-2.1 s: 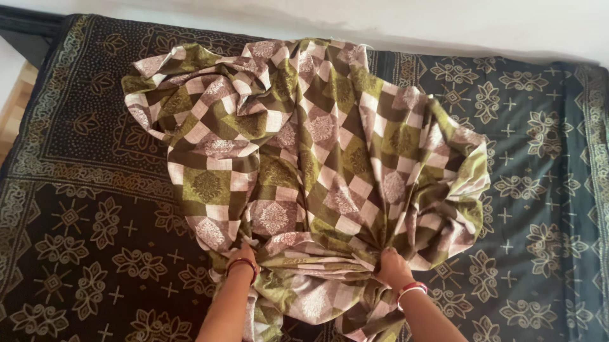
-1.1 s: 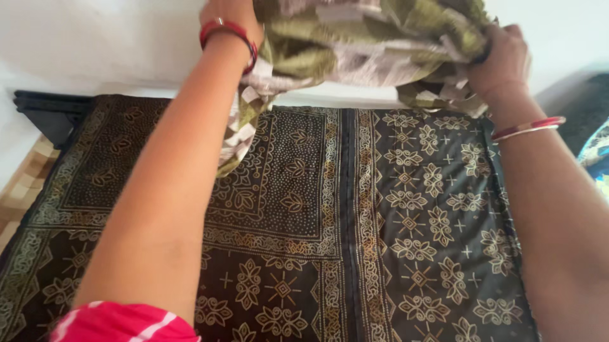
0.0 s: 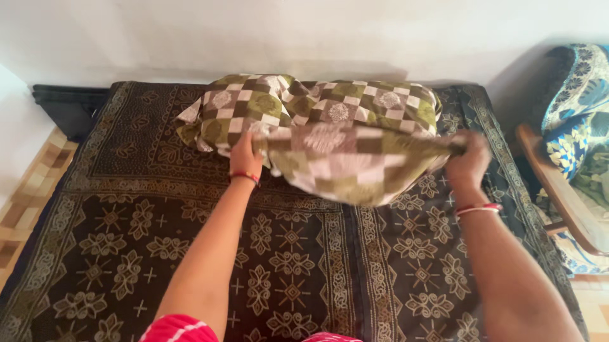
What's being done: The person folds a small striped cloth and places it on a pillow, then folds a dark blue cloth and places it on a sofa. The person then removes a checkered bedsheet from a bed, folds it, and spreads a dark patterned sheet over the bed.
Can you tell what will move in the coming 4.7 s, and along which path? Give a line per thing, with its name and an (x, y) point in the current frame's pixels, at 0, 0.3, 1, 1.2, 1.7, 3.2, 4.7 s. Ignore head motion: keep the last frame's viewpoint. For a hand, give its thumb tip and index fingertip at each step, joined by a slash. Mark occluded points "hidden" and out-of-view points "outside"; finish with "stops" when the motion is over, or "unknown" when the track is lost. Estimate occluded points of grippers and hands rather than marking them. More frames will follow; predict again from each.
green and white checkered bedsheet: (324, 128) (337, 144) (341, 191) (343, 192) (355, 188) (365, 205) (367, 223)
left hand: (258, 149)/(254, 135) (299, 199)/(294, 188) (339, 271)/(340, 256) (325, 265)/(325, 251) (361, 254)/(351, 234) (331, 236)/(330, 216) (358, 272)/(353, 271)
right hand: (458, 152)/(459, 137) (496, 193)/(530, 162) (395, 262)/(390, 261) (420, 251)/(418, 247) (471, 256)/(456, 250) (423, 297)/(412, 297) (371, 298)/(359, 264)

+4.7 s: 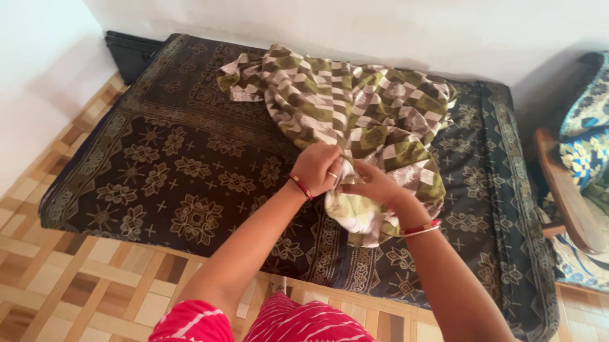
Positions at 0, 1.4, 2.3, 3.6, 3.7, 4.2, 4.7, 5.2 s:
green and white checkered bedsheet: (352, 123) (315, 110) (316, 106) (302, 113) (301, 112) (310, 127) (271, 125) (200, 128)
left hand: (337, 159)/(334, 159) (265, 97)/(261, 87) (279, 100)/(277, 99) (216, 122)/(213, 125) (197, 116)/(196, 116) (236, 141)/(240, 142) (142, 136)/(149, 140) (99, 141)/(111, 130)
right hand: (345, 187)/(341, 165) (303, 158)/(319, 132) (323, 113)/(321, 108) (290, 124)/(292, 119) (285, 132)/(292, 120) (230, 178)/(226, 170) (166, 151)/(170, 156) (99, 130)/(116, 134)

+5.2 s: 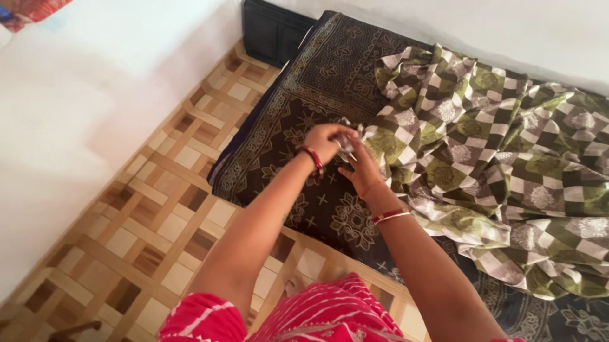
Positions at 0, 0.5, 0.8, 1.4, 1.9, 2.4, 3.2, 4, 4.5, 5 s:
green and white checkered bedsheet: (485, 161) (469, 128) (451, 119) (426, 80) (431, 81) (406, 60) (375, 68) (371, 44) (380, 34) (398, 16)
left hand: (336, 143)/(352, 134) (340, 130)/(345, 123) (332, 90)/(339, 103) (355, 71)/(371, 92) (360, 77)/(359, 76) (347, 79)/(349, 81) (336, 75)/(342, 75) (330, 26)/(326, 30) outside/(349, 3) (349, 38)/(347, 52)
right hand: (356, 137)/(352, 137) (357, 121)/(371, 113) (340, 89)/(348, 71) (340, 90)/(342, 72) (368, 119)/(380, 119) (338, 97)/(342, 102) (270, 93)/(302, 99) (278, 78)/(281, 86) (305, 100)/(308, 102) (315, 43)/(341, 49)

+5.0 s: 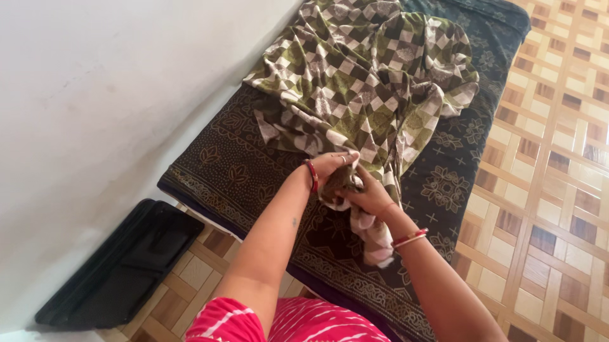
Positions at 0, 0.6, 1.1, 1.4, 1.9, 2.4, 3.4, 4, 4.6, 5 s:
green and white checkered bedsheet: (362, 95) (351, 80) (337, 83) (331, 81) (310, 89) (280, 97) (301, 126) (300, 134) (311, 160) (324, 176)
left hand: (351, 153)/(357, 160) (305, 135)/(313, 150) (268, 109)/(287, 115) (249, 113)/(262, 110) (195, 104)/(210, 106) (129, 163)/(117, 165) (316, 181)/(323, 181) (319, 187)/(322, 188) (381, 270)/(383, 265) (388, 317)/(394, 297)
right hand: (343, 195)/(353, 165) (334, 144)/(332, 142) (370, 137)/(353, 138) (373, 134)/(358, 136) (316, 154)/(310, 163) (264, 173)/(264, 180) (350, 194)/(344, 202) (347, 205)/(343, 203) (454, 268)/(456, 254) outside

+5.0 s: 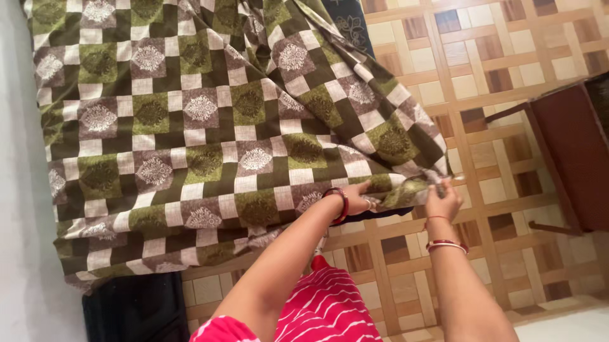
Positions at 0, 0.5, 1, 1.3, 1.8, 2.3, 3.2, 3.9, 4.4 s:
green and white checkered bedsheet: (224, 128) (225, 137) (232, 147) (232, 155) (235, 152) (223, 135) (178, 145) (204, 130) (204, 130)
left hand: (373, 204)/(368, 181) (307, 194)/(294, 180) (272, 236)/(268, 221) (251, 210)/(241, 198) (224, 233)/(211, 235) (123, 231)/(112, 234) (67, 278)/(66, 283) (99, 242)/(82, 235) (199, 197)/(190, 185)
right hand: (432, 185)/(443, 178) (342, 208)/(340, 200) (337, 225)/(335, 222) (303, 219)/(314, 216) (254, 225)/(267, 216) (173, 215)/(176, 211) (96, 266)/(87, 255) (116, 230)/(109, 222) (217, 186)/(216, 175)

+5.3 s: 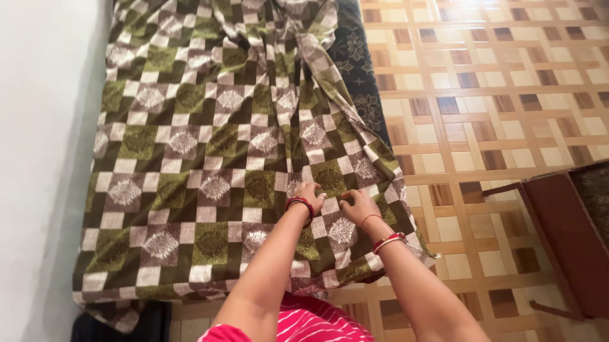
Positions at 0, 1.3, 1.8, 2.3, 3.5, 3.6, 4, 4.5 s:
left hand: (324, 196)/(317, 187) (427, 138)/(417, 126) (441, 95)/(429, 86) (463, 88)/(448, 84) outside outside outside outside
right hand: (342, 203)/(345, 197) (461, 176)/(460, 168) (474, 131)/(470, 124) (502, 106)/(494, 102) outside outside outside outside

